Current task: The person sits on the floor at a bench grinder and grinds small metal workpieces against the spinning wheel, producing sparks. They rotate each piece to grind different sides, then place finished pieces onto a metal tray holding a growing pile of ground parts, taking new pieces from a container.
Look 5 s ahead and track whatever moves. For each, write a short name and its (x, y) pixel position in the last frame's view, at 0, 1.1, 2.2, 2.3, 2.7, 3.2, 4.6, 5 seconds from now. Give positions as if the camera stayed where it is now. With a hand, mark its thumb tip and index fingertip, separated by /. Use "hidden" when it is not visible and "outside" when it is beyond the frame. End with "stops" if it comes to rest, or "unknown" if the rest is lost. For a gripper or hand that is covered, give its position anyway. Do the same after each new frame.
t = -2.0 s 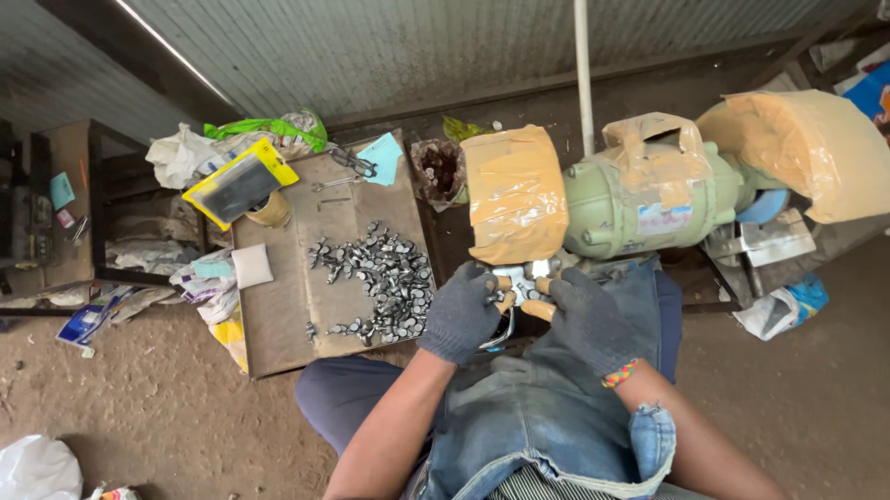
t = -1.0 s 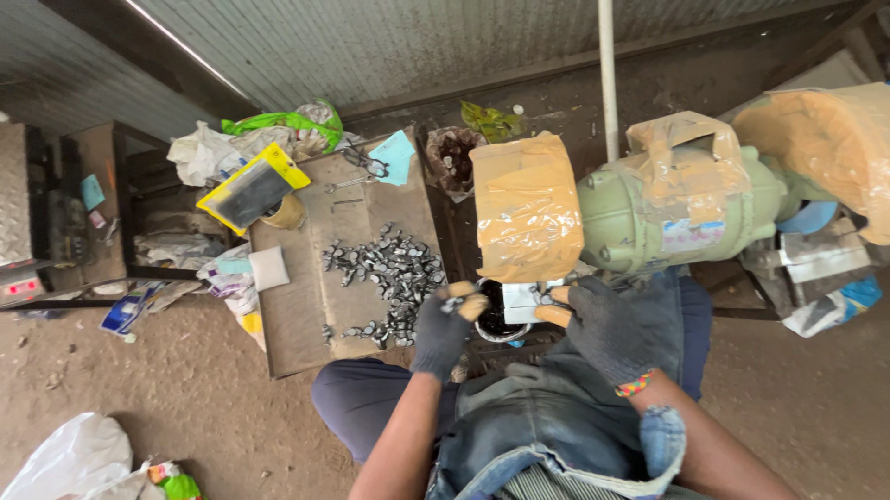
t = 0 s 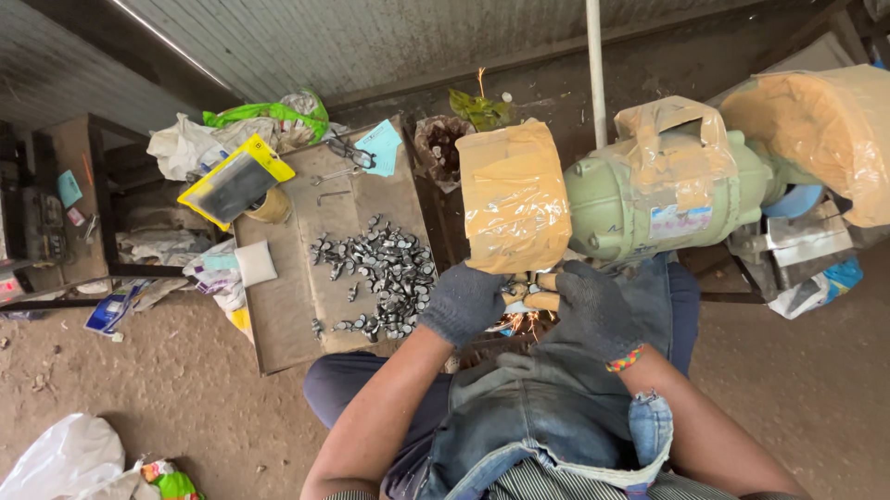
left hand: (497, 296)/(502, 282) (490, 356)/(489, 325) (514, 286)/(519, 269) (507, 295)/(508, 280) (519, 310)/(513, 296) (468, 330)/(482, 314) (516, 299)/(512, 284) (517, 314)/(514, 300)
right hand: (549, 308)/(539, 283) (498, 365)/(491, 320) (536, 303)/(543, 278) (545, 298)/(541, 277) (530, 316)/(531, 293) (499, 375)/(489, 339) (547, 295)/(539, 276) (528, 323)/(534, 300)

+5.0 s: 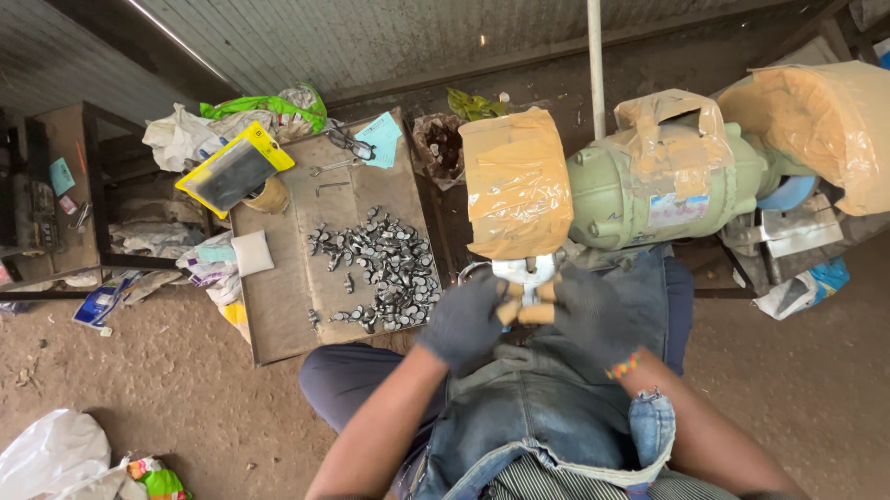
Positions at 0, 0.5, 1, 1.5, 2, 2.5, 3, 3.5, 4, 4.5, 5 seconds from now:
small metal workpiece: hidden hidden (520, 279) (532, 278) (529, 296) hidden hidden hidden hidden hidden hidden
small metal workpiece: hidden hidden hidden hidden hidden hidden hidden (527, 278) (528, 278) (505, 321) hidden
handful of small metal workpieces: hidden (481, 359) hidden hidden hidden (478, 341) (501, 320) (491, 327) (482, 334) (473, 341) (486, 335)
left hand: (515, 308)/(511, 295) (457, 316)/(479, 308) (512, 298)/(496, 276) (520, 285)/(514, 269) (514, 320)/(516, 305) (489, 336)/(484, 314) (509, 326)/(507, 310) (519, 289)/(506, 273) (497, 288)/(501, 275) (456, 306)/(469, 311) (508, 345)/(496, 299)
right hand: (526, 316)/(532, 294) (494, 359)/(477, 323) (543, 286)/(543, 281) (536, 296)/(536, 273) (529, 319)/(531, 300) (495, 379)/(482, 332) (538, 298)/(527, 304) (534, 300)/(546, 281) (531, 290)/(533, 269) (517, 343)/(523, 324) (496, 360)/(486, 335)

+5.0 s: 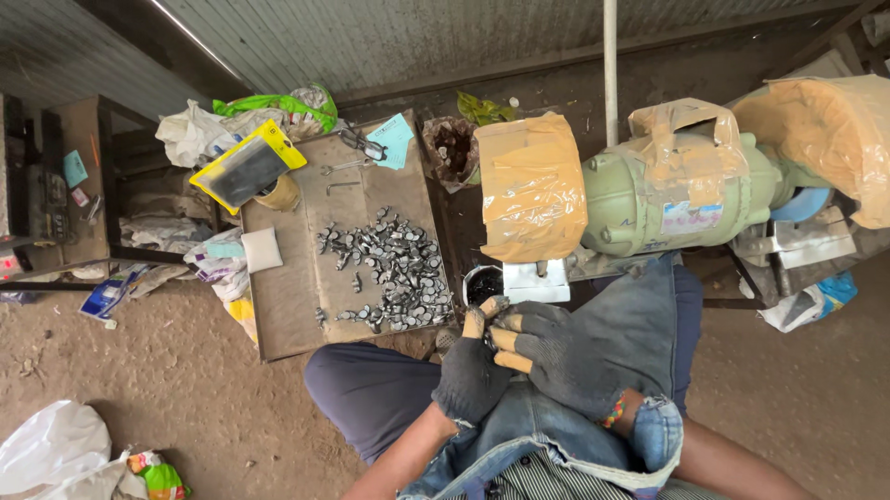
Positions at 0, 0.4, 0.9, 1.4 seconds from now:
small metal workpiece: hidden (502, 324) (517, 340) (536, 279)
handful of small metal workpieces: (494, 337) (509, 311) hidden hidden
left hand: (516, 348)/(504, 301) (480, 309)/(520, 302) (521, 351)/(527, 311) (526, 290)/(509, 271)
right hand: (504, 363)/(494, 337) (519, 356)/(513, 337) (536, 370)/(513, 353) (559, 291)/(556, 275)

